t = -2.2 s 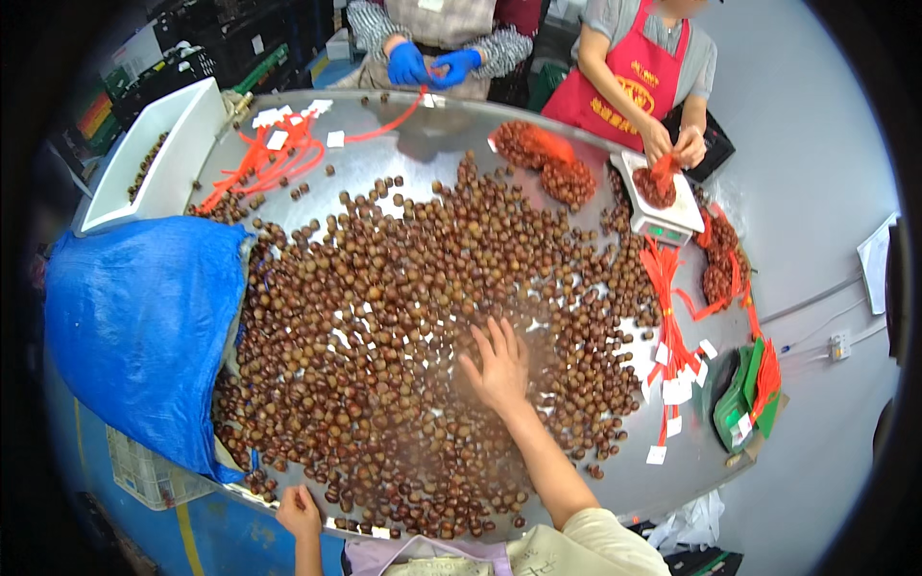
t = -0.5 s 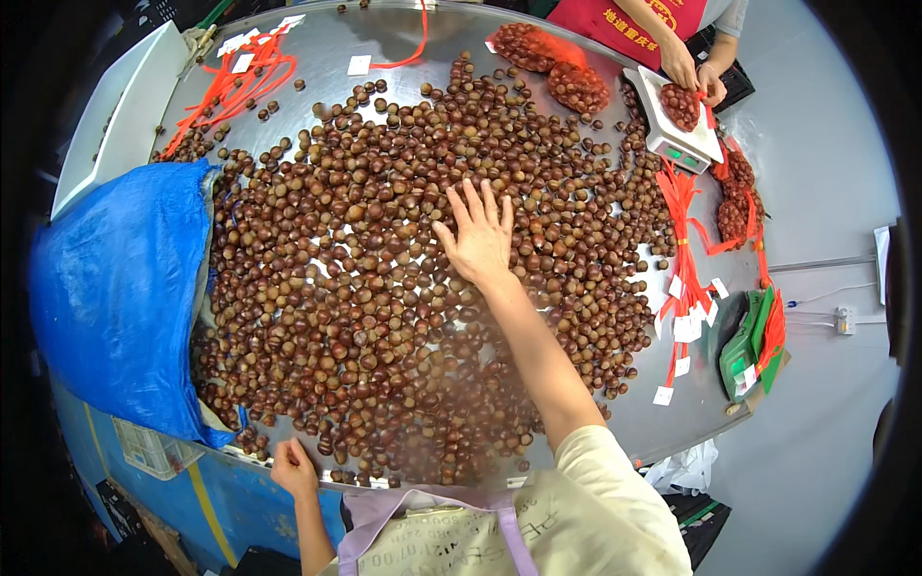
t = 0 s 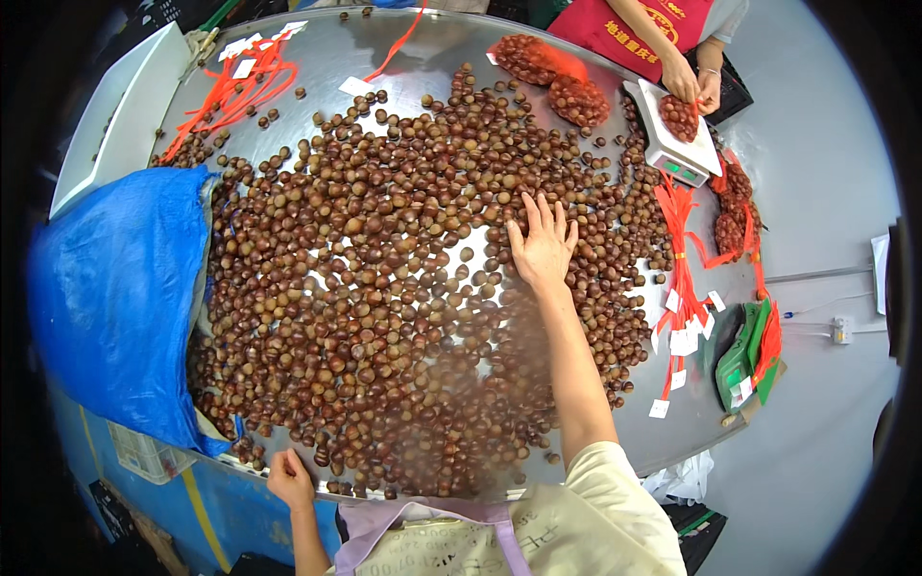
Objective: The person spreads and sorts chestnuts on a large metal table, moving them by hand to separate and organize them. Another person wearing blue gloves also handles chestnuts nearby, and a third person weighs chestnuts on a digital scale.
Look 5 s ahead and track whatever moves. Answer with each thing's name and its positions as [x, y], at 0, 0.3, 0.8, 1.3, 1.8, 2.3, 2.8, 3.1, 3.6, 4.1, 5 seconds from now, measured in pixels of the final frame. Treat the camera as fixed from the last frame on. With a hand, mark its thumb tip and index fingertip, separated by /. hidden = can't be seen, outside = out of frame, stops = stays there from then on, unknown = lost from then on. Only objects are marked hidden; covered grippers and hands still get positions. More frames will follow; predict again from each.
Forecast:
pile of loose chestnuts: [411, 288] [416, 276] [398, 287] [396, 287] [387, 296] [366, 298] [377, 287] [376, 300] [367, 310] [366, 306] [367, 323]
right hand: [511, 224]/[527, 196] [508, 226]/[523, 196] [482, 213]/[508, 180] [360, 201]/[369, 182] [478, 188]/[485, 177] [334, 198]/[347, 160] [306, 212]/[315, 192] [376, 207]/[389, 198] [423, 245]/[439, 209] [313, 358]/[301, 325] [503, 373]/[519, 334]

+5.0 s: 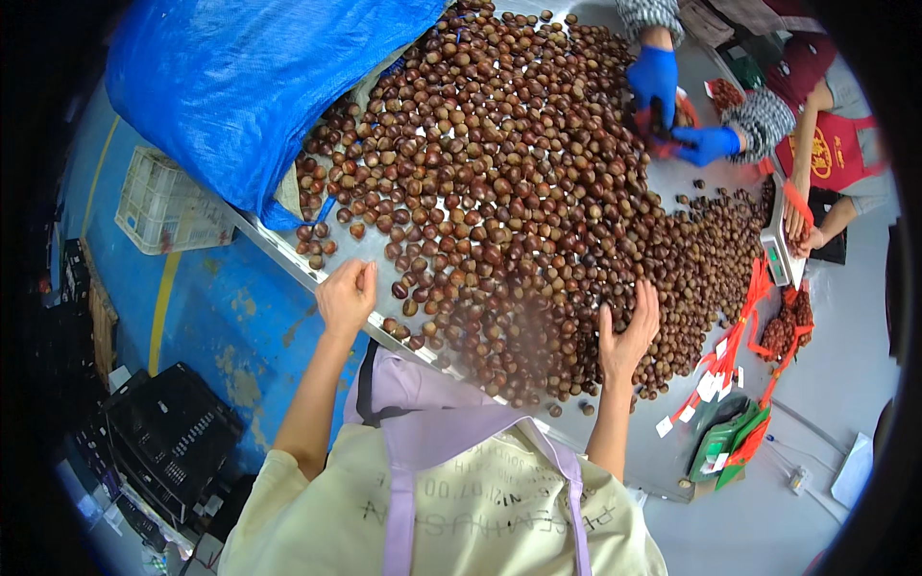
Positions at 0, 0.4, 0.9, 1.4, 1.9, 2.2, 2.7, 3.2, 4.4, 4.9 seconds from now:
pile of loose chestnuts: [519, 194] [526, 218] [529, 225] [509, 208] [541, 200] [550, 205] [542, 206] [567, 190] [584, 205] [567, 189]
left hand: [374, 267]/[363, 278] [418, 327]/[392, 266] [436, 356]/[429, 279] [452, 363]/[447, 282] [479, 360]/[491, 285] [460, 369]/[479, 293] [460, 355]/[498, 298] [535, 292]/[564, 238] [408, 282]/[384, 231] [445, 265]/[421, 222]
right hand: [607, 307]/[642, 282] [552, 401]/[598, 379] [531, 405]/[581, 379] [532, 402]/[583, 373] [550, 376]/[578, 354] [526, 399]/[574, 364] [498, 384]/[549, 349] [547, 306]/[584, 276] [649, 393]/[665, 395] [642, 349]/[658, 352]

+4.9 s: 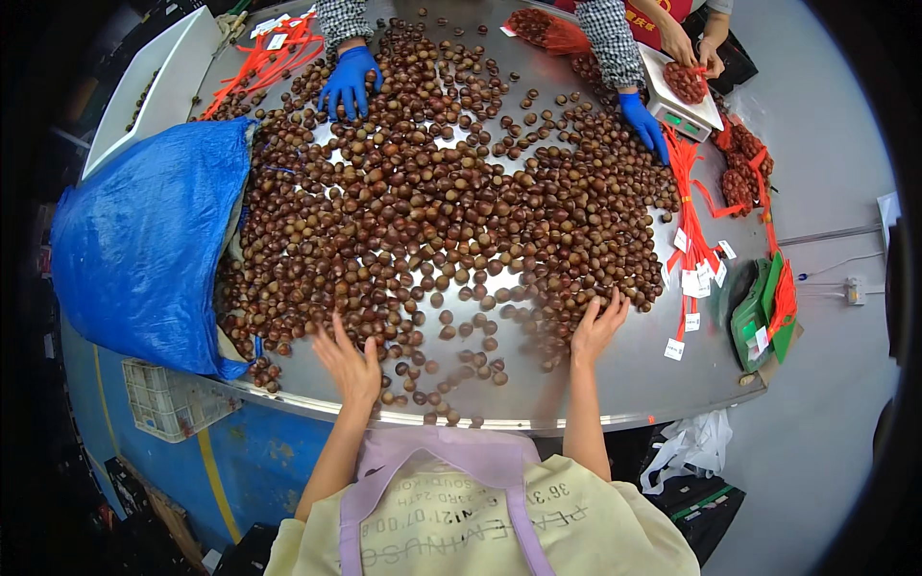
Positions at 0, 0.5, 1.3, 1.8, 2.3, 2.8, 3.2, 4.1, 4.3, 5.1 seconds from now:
pile of loose chestnuts: [425, 216] [435, 197] [432, 202] [411, 205] [398, 217] [373, 220] [372, 223] [396, 198] stops
left hand: [370, 338]/[332, 316] [416, 278]/[395, 239] [311, 378]/[311, 385] [307, 367]/[307, 376] [313, 370]/[312, 378] [317, 372]/[316, 380] [318, 371]/[318, 378] [300, 357]/[298, 365] [294, 355]/[291, 362] [283, 370]/[287, 387]
right hand: [596, 299]/[618, 290] [513, 241]/[535, 220] [593, 246]/[605, 243] [495, 196]/[508, 184] [555, 318]/[594, 288] [474, 312]/[503, 268] [480, 214]/[494, 186] [649, 296]/[654, 285] [680, 259]/[685, 252] [716, 239]/[714, 236]

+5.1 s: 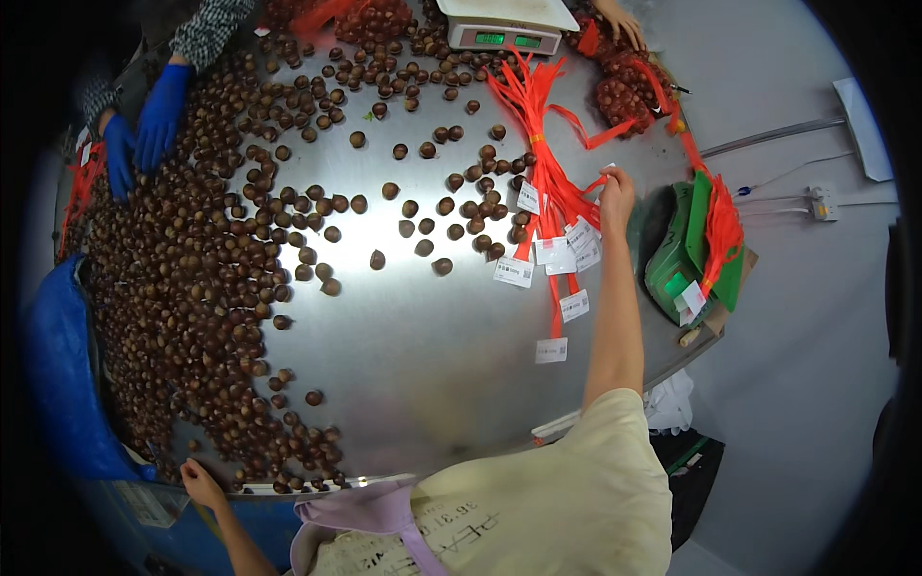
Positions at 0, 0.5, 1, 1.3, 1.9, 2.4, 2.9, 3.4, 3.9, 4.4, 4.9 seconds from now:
bundle of red mesh bags with white tags: [543, 151] [580, 167] [578, 173] [581, 173] [590, 172] stops
pile of loose chestnuts: [180, 274] [180, 274] [180, 274] [180, 274] [183, 283] [193, 280] [188, 266] [196, 256] [186, 249] [191, 235] [198, 237]
right hand: [602, 174]/[599, 170] [579, 187]/[592, 182] [539, 170]/[530, 145] [557, 197]/[545, 179] [527, 177]/[517, 155] [518, 187]/[519, 166] [437, 179]/[451, 153] [533, 138]/[533, 137] [528, 71]/[534, 68] [468, 63]/[468, 58] [316, 135]/[324, 109]

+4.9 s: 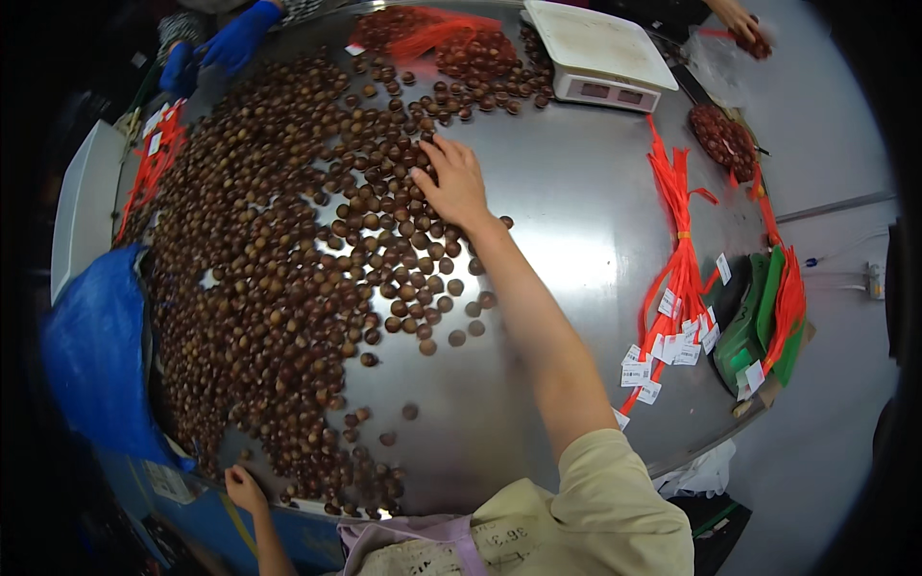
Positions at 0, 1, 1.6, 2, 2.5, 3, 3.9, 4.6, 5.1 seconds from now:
pile of loose chestnuts: [281, 259] [287, 286] [268, 328] [255, 362] [254, 353] [240, 373] [197, 358] [171, 357] [171, 357]
left hand: [232, 465]/[242, 480] [244, 456]/[250, 468] [244, 458]/[251, 467] [244, 453]/[250, 459] [249, 452]/[254, 459] [308, 491]/[277, 458] [270, 461]/[245, 442] [244, 473]/[235, 464] [242, 473]/[235, 464]
right hand: [414, 173]/[423, 145] [442, 290]/[460, 262] [377, 370]/[378, 328] [394, 502]/[371, 481] [337, 429]/[336, 421] [353, 497]/[342, 466] [247, 486]/[230, 455] outside/[128, 560] outside/[126, 548]

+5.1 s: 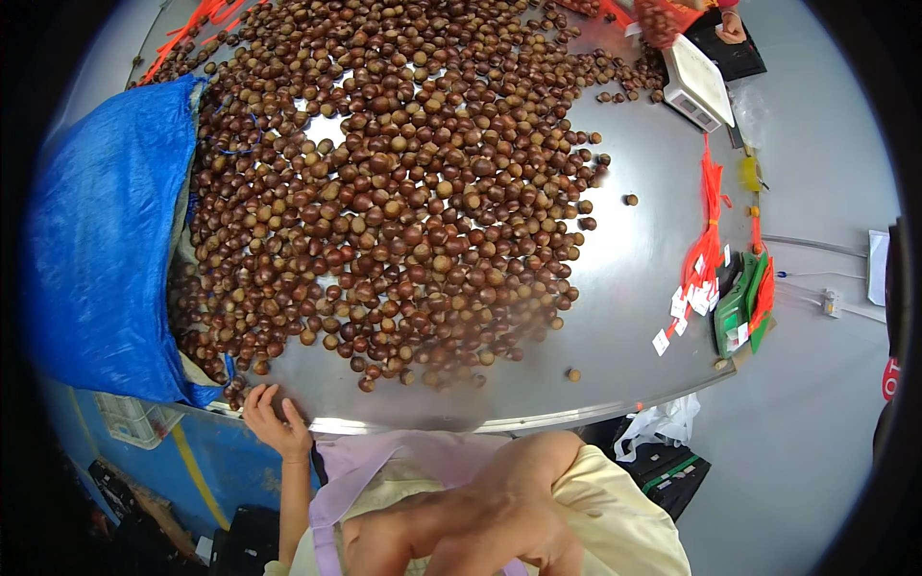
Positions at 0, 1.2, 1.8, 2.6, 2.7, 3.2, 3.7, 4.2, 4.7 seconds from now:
pile of loose chestnuts: [382, 187] [385, 161] stops
single brown chestnut: hidden hidden hidden hidden hidden [575, 139] [631, 355] hidden hidden
right hand: outside [519, 148]/[536, 124] [425, 140]/[433, 110] [573, 133]/[578, 123] [582, 145]/[587, 134] [573, 137]/[576, 136] [648, 337]/[637, 349] [582, 447]/[589, 437] [641, 402]/[651, 401]

